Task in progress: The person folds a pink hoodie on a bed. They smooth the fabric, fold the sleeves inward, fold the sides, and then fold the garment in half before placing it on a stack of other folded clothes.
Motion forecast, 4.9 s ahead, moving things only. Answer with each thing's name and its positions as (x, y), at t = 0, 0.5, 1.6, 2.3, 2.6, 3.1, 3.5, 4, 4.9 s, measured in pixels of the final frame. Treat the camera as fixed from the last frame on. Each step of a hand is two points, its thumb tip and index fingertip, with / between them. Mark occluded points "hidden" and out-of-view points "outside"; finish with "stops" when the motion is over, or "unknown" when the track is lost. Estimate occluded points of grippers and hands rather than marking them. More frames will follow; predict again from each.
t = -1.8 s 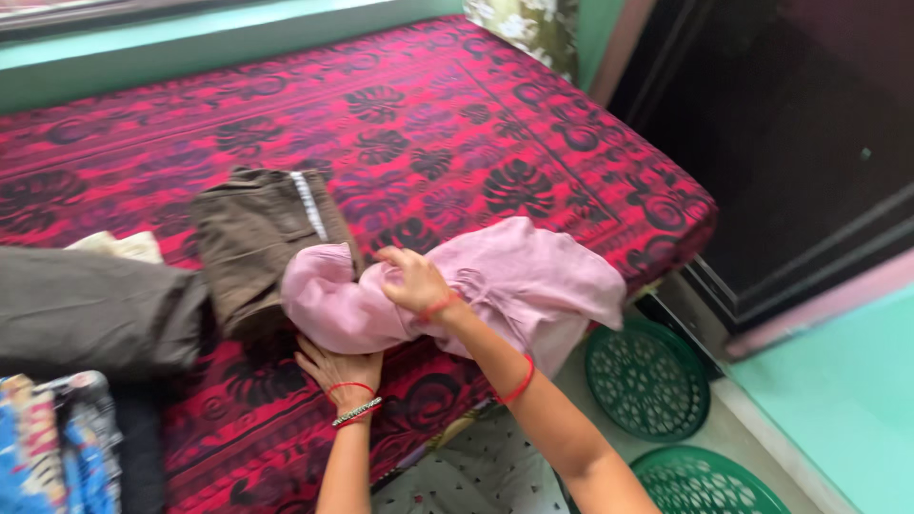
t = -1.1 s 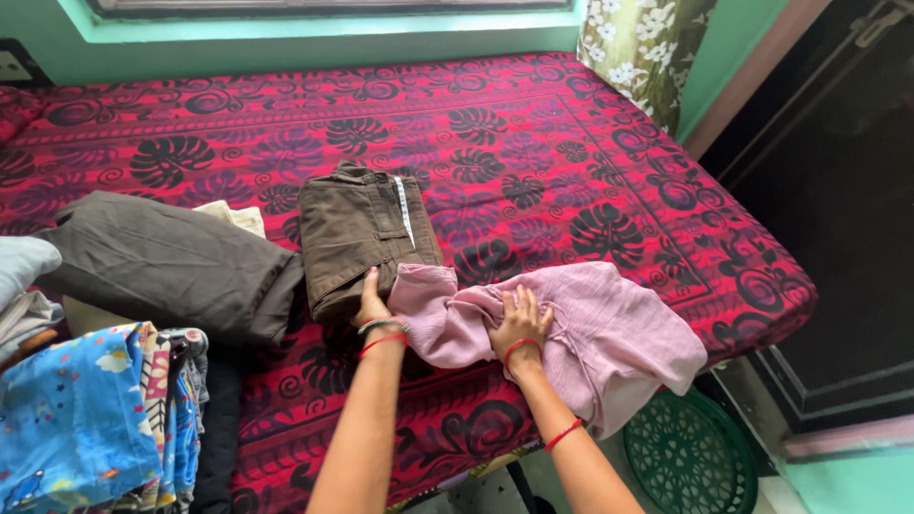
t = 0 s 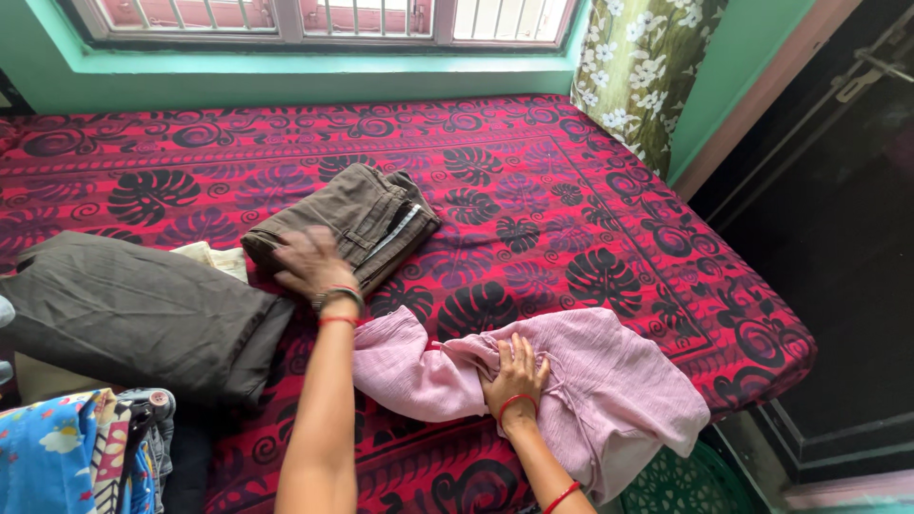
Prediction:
pink hoodie: (543, 378) (539, 379) (540, 401) (544, 410) (539, 409) (516, 434) (435, 482) (442, 470) (465, 365)
left hand: (343, 259)/(308, 229) (451, 407)/(429, 358) (374, 469)/(363, 443) (371, 458)/(357, 454) (385, 494)/(371, 446) (321, 426)/(318, 410) (307, 437)/(302, 408) (348, 416)/(340, 387) (393, 307)/(369, 267)
right hand: (478, 366)/(502, 340) (475, 359)/(505, 333) (574, 379)/(578, 369) (593, 392)/(579, 360) (622, 377)/(619, 338) (577, 466)/(564, 440) (524, 443)/(527, 407) (571, 406)/(577, 409) (539, 290)/(557, 258)

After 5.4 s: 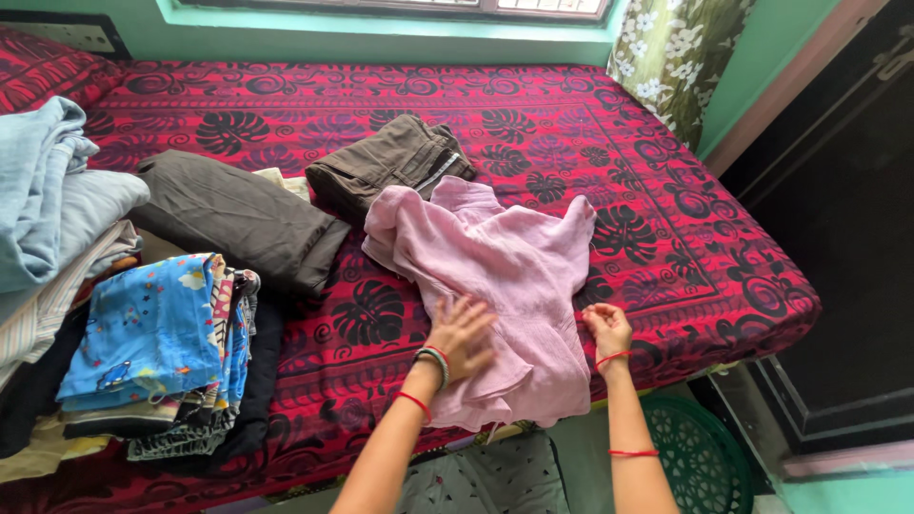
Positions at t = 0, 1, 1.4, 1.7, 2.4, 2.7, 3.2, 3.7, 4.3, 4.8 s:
pink hoodie: (493, 297) (475, 306) (475, 307) (476, 309) (476, 305) (478, 327) (466, 322) (464, 320) (458, 318) (468, 321)
left hand: (493, 355)/(492, 316) (361, 347)/(352, 354) (346, 372)/(331, 363) (353, 365)/(360, 366) (394, 309)/(381, 316) (385, 383)/(372, 395) (354, 297)/(330, 276) (344, 268)/(350, 268) (309, 245)/(302, 244) (425, 309)/(403, 280)
right hand: (587, 307)/(595, 298) (556, 357)/(555, 349) (573, 405)/(564, 395) (592, 388)/(580, 375) (554, 326)/(551, 331) (568, 364)/(580, 376) (560, 297)/(576, 300) (565, 295)/(577, 304) (564, 295)/(576, 303) (590, 296)/(598, 298)

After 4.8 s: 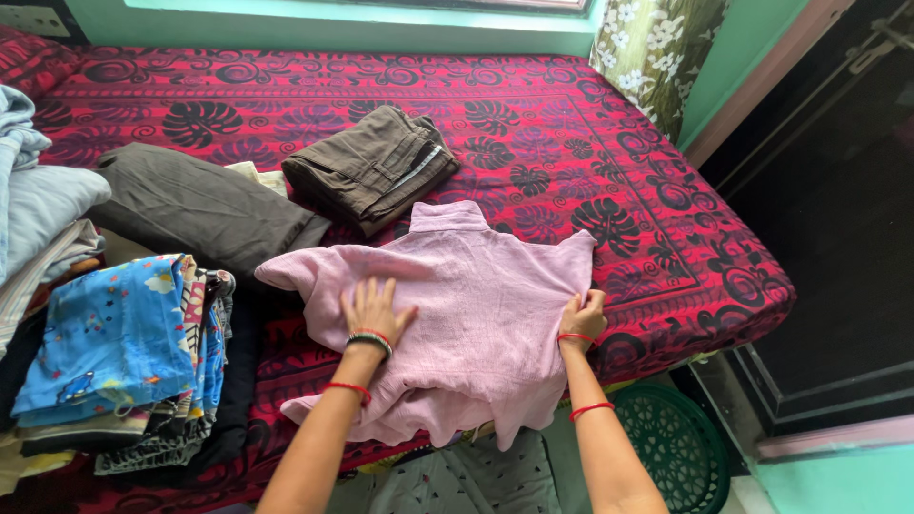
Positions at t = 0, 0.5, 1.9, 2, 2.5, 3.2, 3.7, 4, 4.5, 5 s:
right hand: (579, 293)/(586, 295) (529, 294)/(524, 286) (418, 233)/(419, 230) (420, 237)/(417, 235) (381, 260)/(379, 253) (391, 260)/(387, 254) (388, 245)/(386, 241) (413, 270)/(414, 255) (444, 278)/(450, 246) (585, 264)/(603, 265)

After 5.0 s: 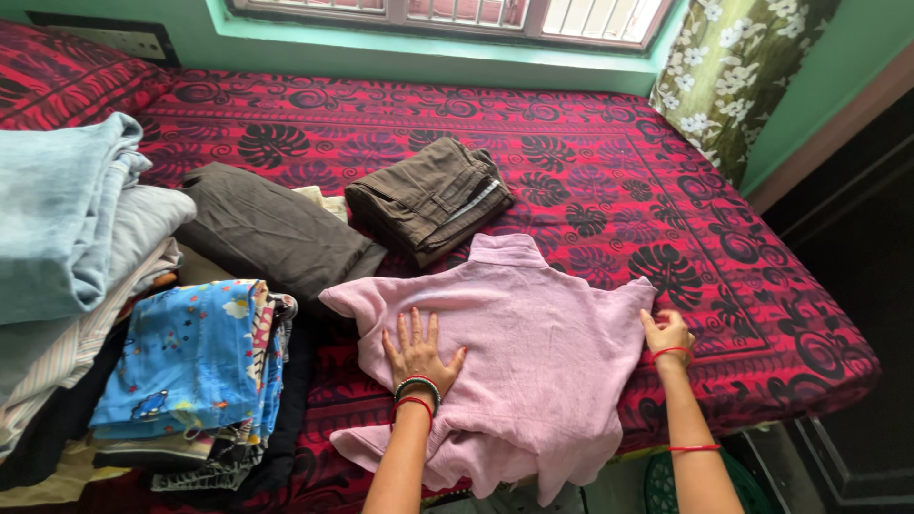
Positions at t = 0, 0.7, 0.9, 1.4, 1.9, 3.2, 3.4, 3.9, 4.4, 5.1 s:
left hand: (463, 351)/(431, 312) (463, 351)/(430, 312) (463, 350)/(431, 312) (463, 351)/(430, 312) (463, 351)/(430, 311) (372, 333)/(343, 318) (414, 321)/(402, 293) (442, 333)/(417, 315) (452, 304)/(446, 299) (515, 351)/(529, 337)
right hand: (640, 311)/(659, 314) (585, 320)/(585, 314) (592, 321)/(610, 309) (584, 307)/(601, 303) (532, 317)/(536, 309) (526, 333)/(536, 307) stops

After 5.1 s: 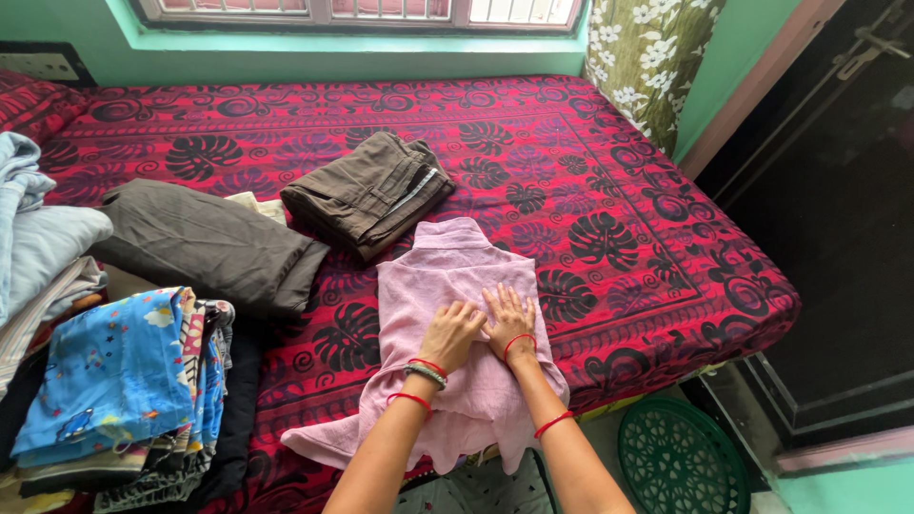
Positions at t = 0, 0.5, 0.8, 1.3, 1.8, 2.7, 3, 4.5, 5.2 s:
pink hoodie: (457, 340) (453, 337) (461, 339) (460, 341) (461, 340) (461, 336) (462, 342) (463, 361) (458, 354)
left hand: (465, 330)/(477, 316) (341, 298)/(362, 301) (424, 285)/(426, 281) (470, 301)/(454, 284) (357, 316)/(344, 311) (364, 413)/(364, 402) (338, 392)/(337, 396) (346, 475)/(348, 449) (345, 479)/(367, 476)
right hand: (479, 316)/(485, 288) (477, 313)/(486, 287) (479, 314)/(487, 289) (483, 321)/(492, 291) (508, 324)/(499, 288) (552, 405)/(562, 400) (538, 427)/(548, 414) (569, 425)/(566, 410) (519, 312)/(523, 304)

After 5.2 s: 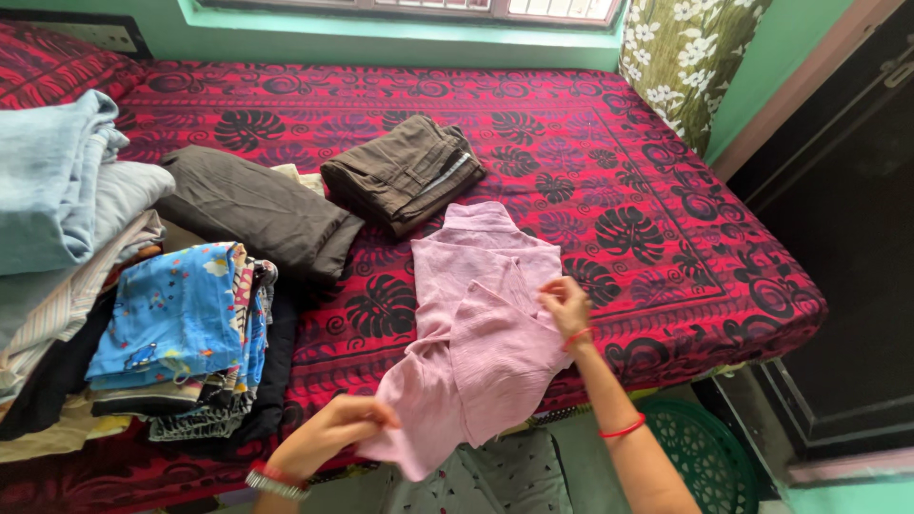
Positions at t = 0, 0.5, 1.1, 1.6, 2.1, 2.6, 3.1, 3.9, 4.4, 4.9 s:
pink hoodie: (483, 328) (498, 311) (495, 314) (494, 312) (490, 286) (495, 285) (492, 311) (490, 265) (488, 257) (483, 260)
left hand: (375, 430)/(395, 429) (516, 291)/(507, 264) (443, 401)/(473, 371) (476, 379)/(486, 359) (474, 316)/(456, 302) (456, 349)/(471, 330) (443, 385)/(456, 372) (430, 237)/(430, 227) (451, 235)/(438, 215) (484, 307)/(493, 257)
right hand: (542, 295)/(546, 288) (599, 308)/(601, 303) (564, 385)/(572, 352) (532, 372)/(524, 361) (523, 314)/(536, 298) (524, 349)/(511, 325) (536, 384)/(515, 358) (538, 240)/(534, 226) (519, 247)/(525, 214) (521, 305)/(506, 261)

